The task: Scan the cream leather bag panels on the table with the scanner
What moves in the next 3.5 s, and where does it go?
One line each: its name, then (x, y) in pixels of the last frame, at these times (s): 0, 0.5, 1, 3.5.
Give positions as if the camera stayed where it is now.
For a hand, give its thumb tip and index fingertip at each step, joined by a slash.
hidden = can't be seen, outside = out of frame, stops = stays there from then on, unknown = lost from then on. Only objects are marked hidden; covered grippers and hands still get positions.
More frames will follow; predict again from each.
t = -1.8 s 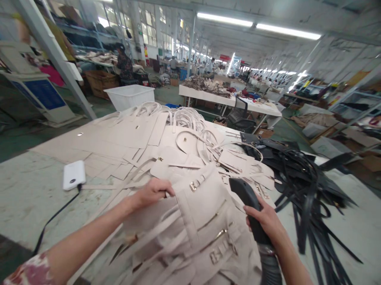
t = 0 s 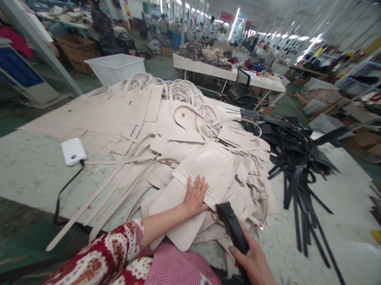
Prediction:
black handheld scanner: (233, 228) (243, 232) (232, 237) hidden
cream leather bag panel with pocket and buckles: (195, 184) (195, 187) (196, 187) (183, 183)
left hand: (202, 211)/(197, 191) (197, 220)/(198, 218) (201, 215)/(200, 217) (155, 185)/(161, 180)
right hand: (221, 247)/(227, 224) (227, 248)/(237, 229) (218, 257)/(227, 234) unknown

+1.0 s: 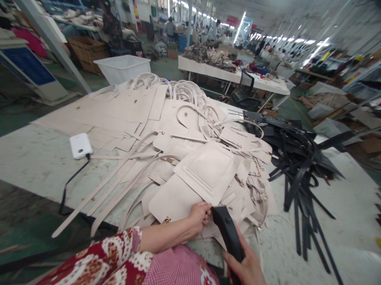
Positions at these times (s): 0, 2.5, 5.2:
black handheld scanner: (229, 233) hidden (247, 227)
cream leather bag panel with pocket and buckles: (195, 184) (183, 179) (189, 197)
left hand: (199, 212)/(199, 213) (155, 180)/(162, 176) (191, 165)/(192, 158)

